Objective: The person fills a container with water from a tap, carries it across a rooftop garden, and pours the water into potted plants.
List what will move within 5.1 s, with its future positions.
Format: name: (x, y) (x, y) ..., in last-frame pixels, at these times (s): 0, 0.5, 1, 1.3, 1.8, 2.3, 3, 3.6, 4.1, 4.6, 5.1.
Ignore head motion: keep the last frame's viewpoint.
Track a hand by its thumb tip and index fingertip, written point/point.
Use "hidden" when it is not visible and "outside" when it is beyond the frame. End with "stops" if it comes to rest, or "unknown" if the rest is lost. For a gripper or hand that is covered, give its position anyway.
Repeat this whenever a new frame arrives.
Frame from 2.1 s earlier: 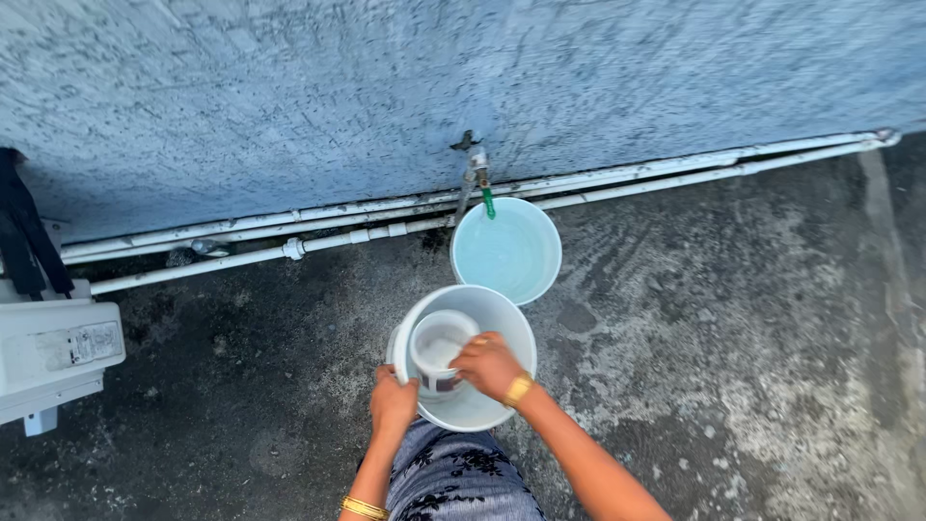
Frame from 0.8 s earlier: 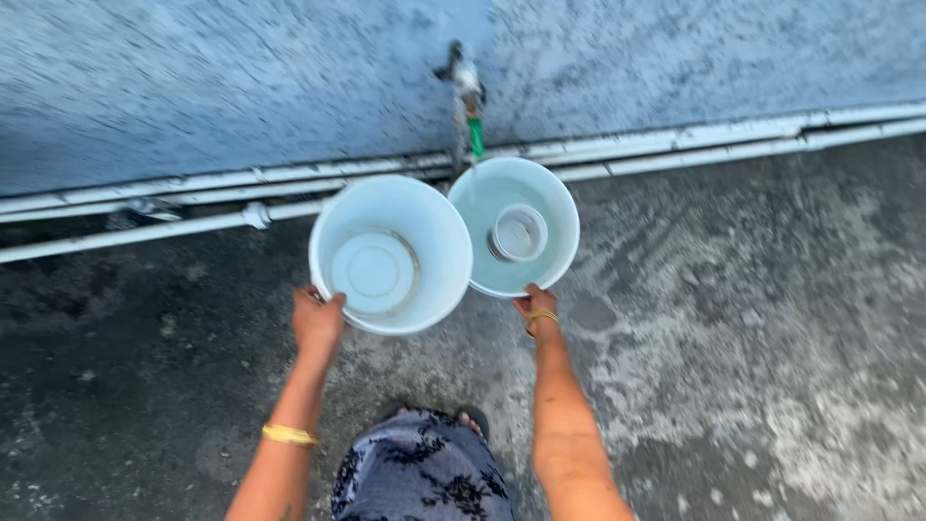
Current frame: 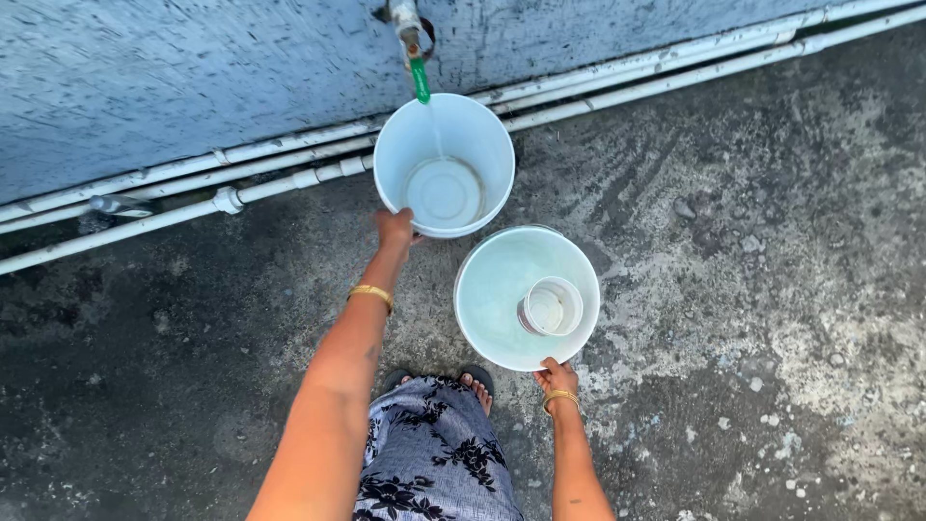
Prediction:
white plastic bucket: (444, 165) (444, 185) (444, 185) (444, 185) (444, 185) (444, 185) (444, 185) (444, 185) hidden hidden hidden
white plastic bucket with wire handle and yellow print: (527, 298) (525, 298) (522, 298) (536, 308) (543, 308) (565, 306) outside outside outside outside outside
left hand: (412, 210)/(407, 207) (412, 261)/(408, 260) (449, 311)/(471, 317) (485, 348)/(488, 345) (541, 384)/(530, 359) (559, 354)/(553, 359) (532, 475)/(556, 441) outside outside outside outside
right hand: (541, 353)/(546, 348) (543, 355)/(546, 350) (530, 352)/(530, 348) (564, 359)/(571, 353) (565, 327)/(559, 324) (568, 327)/(551, 341) (601, 497)/(575, 501) outside outside outside outside

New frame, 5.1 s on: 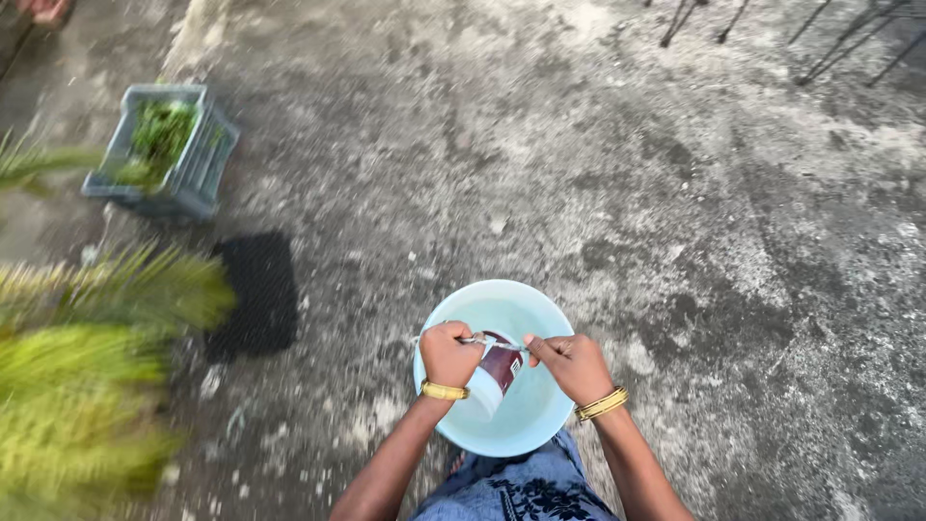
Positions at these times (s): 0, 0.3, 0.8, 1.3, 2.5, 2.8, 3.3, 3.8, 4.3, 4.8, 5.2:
white plastic bucket with wire handle and yellow print: (496, 368) (508, 241) (506, 93) outside outside outside outside outside outside outside outside
left hand: (478, 341)/(467, 348) (485, 232)/(476, 235) (491, 107)/(486, 107) outside outside outside outside outside outside outside outside
right hand: (528, 342)/(538, 369) (531, 220)/(537, 246) (530, 90)/(533, 115) outside outside outside outside outside outside outside outside

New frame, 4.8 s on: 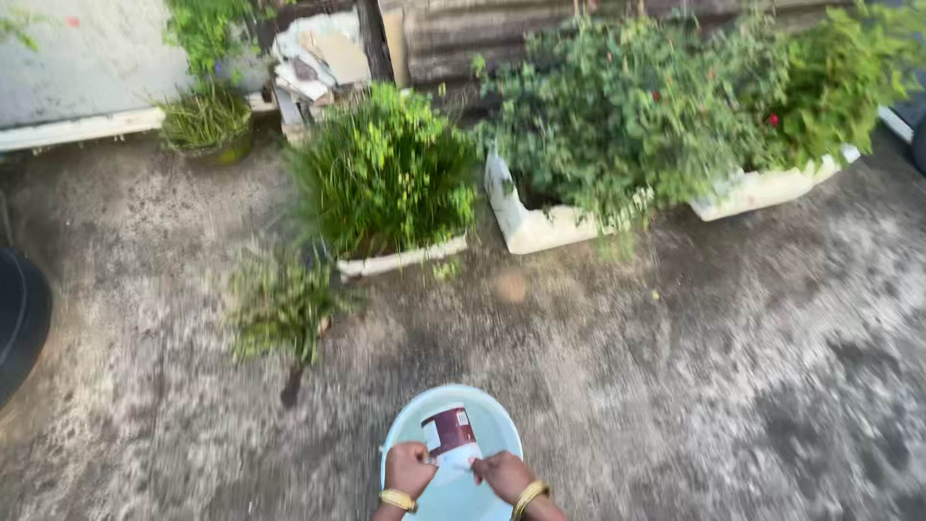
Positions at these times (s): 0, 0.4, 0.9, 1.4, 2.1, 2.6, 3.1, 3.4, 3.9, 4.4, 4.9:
white plastic bucket with wire handle and yellow print: (451, 456) (468, 356) (510, 320) (519, 339) stops
small white tub with maroon label: (451, 439) (451, 439) (451, 439) (451, 439) (510, 349) (519, 350) (533, 344) (545, 320) (540, 280) (653, 278) (894, 328)
left hand: (434, 457)/(425, 462) (424, 365)/(414, 340) (397, 372)/(392, 360) (454, 318)/(455, 306) (477, 321)/(478, 310) (473, 325)/(474, 313) (505, 329)/(509, 308) (518, 329)/(523, 280) (532, 320)/(524, 254) (649, 324)/(624, 257) (885, 369)/(870, 299)
right hand: (472, 458)/(481, 480) (479, 345)/(476, 357) (522, 315)/(511, 329) (552, 346)/(552, 353) (522, 347)/(517, 350) (512, 347)/(511, 348) (529, 353)/(529, 346) (542, 336)/(543, 329) (540, 304)/(544, 289) (670, 307)/(681, 288) (858, 360)/outside

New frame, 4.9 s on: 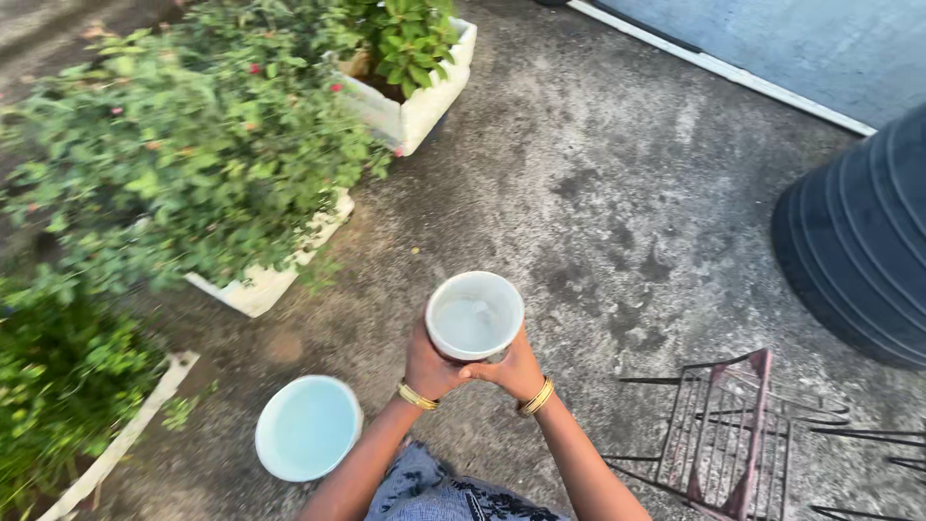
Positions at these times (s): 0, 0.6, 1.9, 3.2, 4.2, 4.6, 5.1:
small white tub with maroon label: (475, 317) (599, 119) outside outside outside outside outside
left hand: (486, 363)/(444, 301) (579, 208)/(561, 145) outside outside outside outside outside
right hand: (460, 378)/(497, 291) (568, 189)/(608, 151) outside outside outside outside outside

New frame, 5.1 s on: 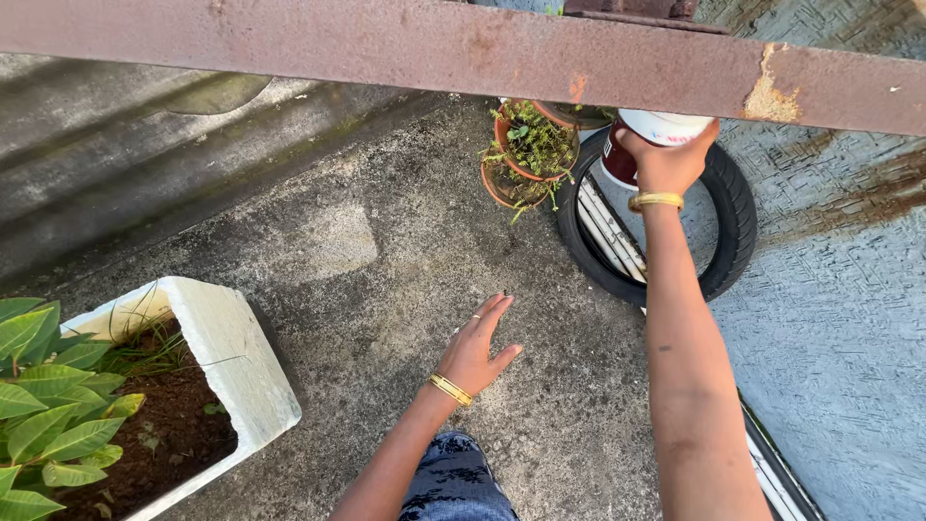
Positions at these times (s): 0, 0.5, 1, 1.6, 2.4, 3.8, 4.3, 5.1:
small white tub with maroon label: (654, 137) (612, 178) (604, 177) (554, 261) (544, 287) (146, 455) (225, 412) (178, 277)
left hand: (520, 349)/(507, 297) (496, 348)/(485, 300) (492, 344)/(481, 300) (476, 350)/(467, 307) (451, 388)/(436, 340) (127, 433)/(151, 426) (118, 509)/(119, 497) (73, 354)/(40, 324)
right hand: (622, 133)/(706, 109) (580, 192)/(645, 167) (575, 190)/(636, 170) (530, 272)/(582, 254) (513, 310)/(577, 279) (154, 491)/(146, 393) (223, 461)/(243, 365) (187, 327)/(179, 242)

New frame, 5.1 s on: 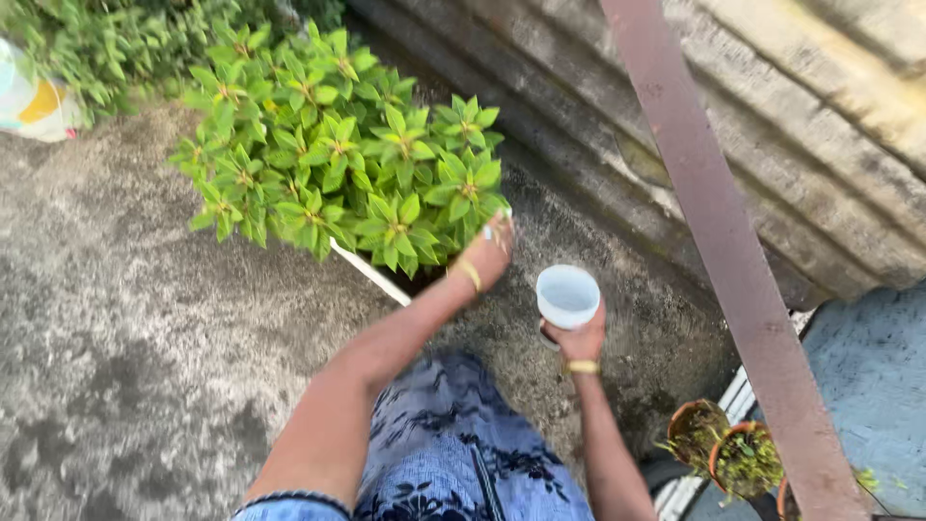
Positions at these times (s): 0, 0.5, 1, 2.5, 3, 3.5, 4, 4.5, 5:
small white tub with maroon label: (567, 300) (588, 255) (543, 203) (523, 233) (521, 275) (316, 295) (82, 284) outside outside
left hand: (499, 258)/(508, 232) (446, 204)/(446, 182) (419, 208)/(421, 189) (450, 246)/(454, 238) (325, 317)/(330, 292) (133, 385)/(130, 359) outside outside outside
right hand: (540, 318)/(587, 290) (575, 280)/(598, 232) (527, 228)/(561, 180) (506, 257)/(549, 207) (487, 289)/(562, 271) (283, 318)/(353, 286) (71, 323)/(108, 253) outside outside

